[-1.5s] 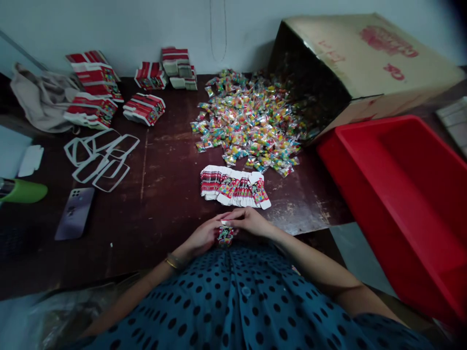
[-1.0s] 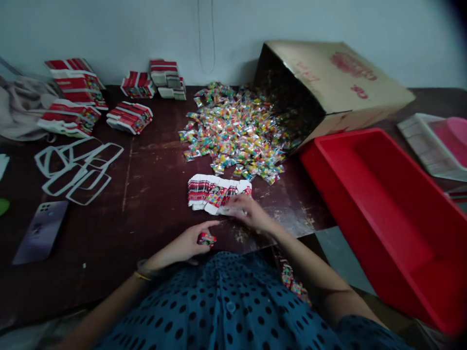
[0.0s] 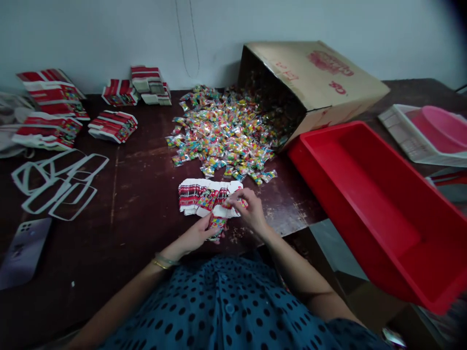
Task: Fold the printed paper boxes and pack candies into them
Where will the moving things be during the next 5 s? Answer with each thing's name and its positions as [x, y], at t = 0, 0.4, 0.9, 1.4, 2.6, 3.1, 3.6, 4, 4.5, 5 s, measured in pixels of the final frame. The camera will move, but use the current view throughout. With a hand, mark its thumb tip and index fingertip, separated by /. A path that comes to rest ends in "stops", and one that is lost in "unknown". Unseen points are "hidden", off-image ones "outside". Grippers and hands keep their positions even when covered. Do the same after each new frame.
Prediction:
printed paper candy box: [216, 227] [219, 224] [219, 216] [221, 227] hidden hidden hidden hidden hidden hidden
printed paper candy box: hidden hidden hidden hidden [228, 222] [232, 226] [223, 229] [221, 245] [220, 245] [205, 222]
left hand: [222, 228]/[224, 215] [227, 224]/[228, 214] [222, 213]/[228, 212] [229, 220]/[233, 213] [237, 225]/[235, 222] [231, 222]/[232, 214] unknown
right hand: [229, 206]/[230, 207] [220, 212]/[223, 215] [222, 216]/[217, 211] [228, 218]/[221, 211] [232, 216]/[234, 215] [236, 215]/[234, 215] [231, 213]/[225, 218] [225, 233]/[217, 229] [226, 234]/[219, 231] [268, 186]/[266, 181]

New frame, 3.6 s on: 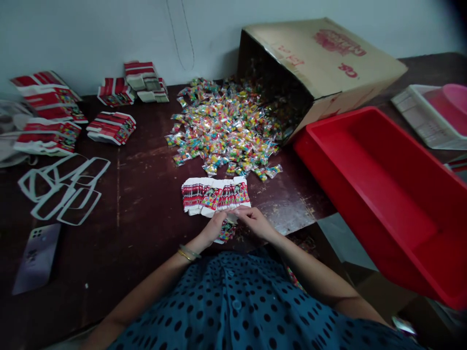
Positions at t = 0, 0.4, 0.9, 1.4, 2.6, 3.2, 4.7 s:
printed paper candy box: [228, 228] [226, 244] [226, 245] [209, 223] [233, 213] [239, 228] hidden
printed paper candy box: hidden hidden hidden [241, 192] [241, 192] [241, 192] [232, 186]
right hand: [235, 213]/[229, 218] [230, 234]/[221, 230] [231, 234]/[223, 231] [272, 182]/[270, 176] [234, 215]/[228, 210] [250, 220]/[241, 214] [237, 200]/[232, 196]

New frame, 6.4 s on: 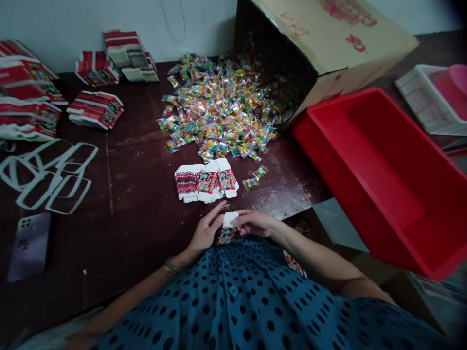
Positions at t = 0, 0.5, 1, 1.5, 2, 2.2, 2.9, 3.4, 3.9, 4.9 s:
printed paper candy box: [228, 230] [225, 233] [218, 231] [201, 236] [206, 218] [205, 209] [227, 213] [226, 205] [233, 214] hidden
clear candy packet: [250, 182] [250, 182] [250, 182] [252, 180] [242, 198] [220, 201] hidden hidden hidden hidden
left hand: [225, 217]/[226, 204] [229, 224]/[232, 204] [214, 227]/[223, 209] [201, 241]/[209, 229] [207, 217]/[213, 203] [204, 214]/[209, 196] [233, 217]/[233, 201] [226, 202]/[233, 199] [235, 211]/[240, 199] [218, 195]/[227, 196]
right hand: [233, 223]/[228, 219] [226, 226]/[222, 222] [220, 222]/[213, 221] [248, 189]/[242, 182] [242, 199]/[240, 196] [228, 202]/[227, 194] [230, 204]/[227, 207] [230, 204]/[223, 201] [241, 206]/[233, 200] [233, 192]/[228, 190]

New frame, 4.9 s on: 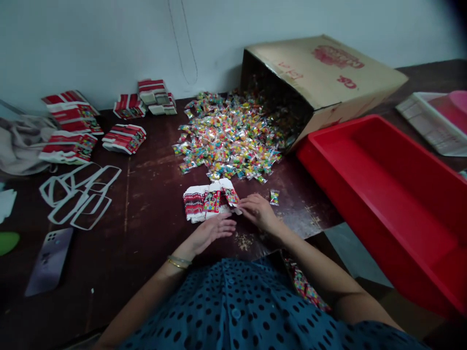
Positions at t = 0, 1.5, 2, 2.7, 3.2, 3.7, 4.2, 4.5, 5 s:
printed paper candy box: [231, 196] [234, 240] [234, 245] [228, 236] [231, 255] [226, 260] [226, 259] [214, 255] [230, 237]
clear candy packet: [274, 196] [274, 196] [274, 196] [274, 196] [274, 196] [274, 196] [274, 196] [274, 195] [237, 227]
left hand: [225, 215]/[234, 217] [249, 245]/[247, 245] [249, 252]/[245, 248] [233, 230]/[230, 224] [230, 244]/[230, 241] [225, 260]/[226, 231] [228, 258]/[231, 233] [216, 262]/[220, 253] [238, 242]/[240, 226]
right hand: [240, 213]/[235, 211] [238, 238]/[241, 237] [236, 244]/[239, 245] [234, 227]/[233, 221] [233, 248]/[232, 245] [227, 253]/[219, 249] [230, 261]/[219, 256] [263, 210]/[263, 196] [248, 229]/[244, 224]

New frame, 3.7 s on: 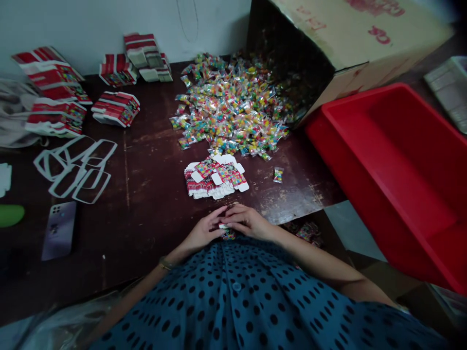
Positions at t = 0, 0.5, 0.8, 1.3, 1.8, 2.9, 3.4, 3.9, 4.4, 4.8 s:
printed paper candy box: [228, 232] [227, 232] [215, 228] [231, 211] [231, 210] [233, 212] hidden hidden hidden hidden
printed paper candy box: [225, 173] [225, 173] [225, 173] [225, 173] [225, 173] [225, 173] [233, 180] [233, 186] [225, 215] [236, 212]
clear candy packet: [278, 175] [278, 175] [277, 171] [239, 202] hidden hidden hidden hidden hidden hidden
left hand: [226, 233]/[227, 207] [229, 231]/[232, 209] [217, 235]/[221, 227] [240, 216]/[241, 202] [233, 203]/[239, 203] [238, 204]/[244, 201] [220, 185]/[216, 177] [229, 198]/[223, 190] [233, 221]/[236, 215] [237, 207]/[231, 196]
right hand: [229, 227]/[220, 223] [232, 233]/[221, 229] [265, 187]/[266, 173] [250, 204]/[246, 200] [242, 201]/[236, 200] [241, 204]/[235, 198] [249, 194]/[247, 187] [238, 180]/[243, 167] [230, 211]/[234, 210] [241, 202]/[242, 196]

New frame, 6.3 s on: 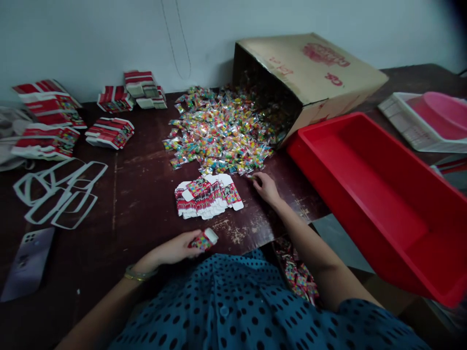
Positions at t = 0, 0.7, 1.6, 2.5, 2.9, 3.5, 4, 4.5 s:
printed paper candy box: [204, 240] [216, 219] [262, 236] hidden hidden hidden hidden hidden
printed paper candy box: [197, 188] [197, 188] [199, 187] [206, 221] [215, 227] [221, 247] [217, 249] [216, 246]
left hand: [202, 251]/[207, 244] [213, 210]/[223, 213] [216, 201]/[215, 200] [213, 229]/[213, 222] [219, 221]/[215, 214] [221, 245]/[224, 236] [217, 241]/[219, 226] [216, 246]/[219, 226]
right hand: [253, 181]/[251, 179] [226, 210]/[223, 207] [251, 224]/[246, 224] [206, 223]/[208, 219] [216, 219]/[217, 214] [224, 237]/[223, 232] [216, 233]/[215, 232] [215, 235]/[213, 235]

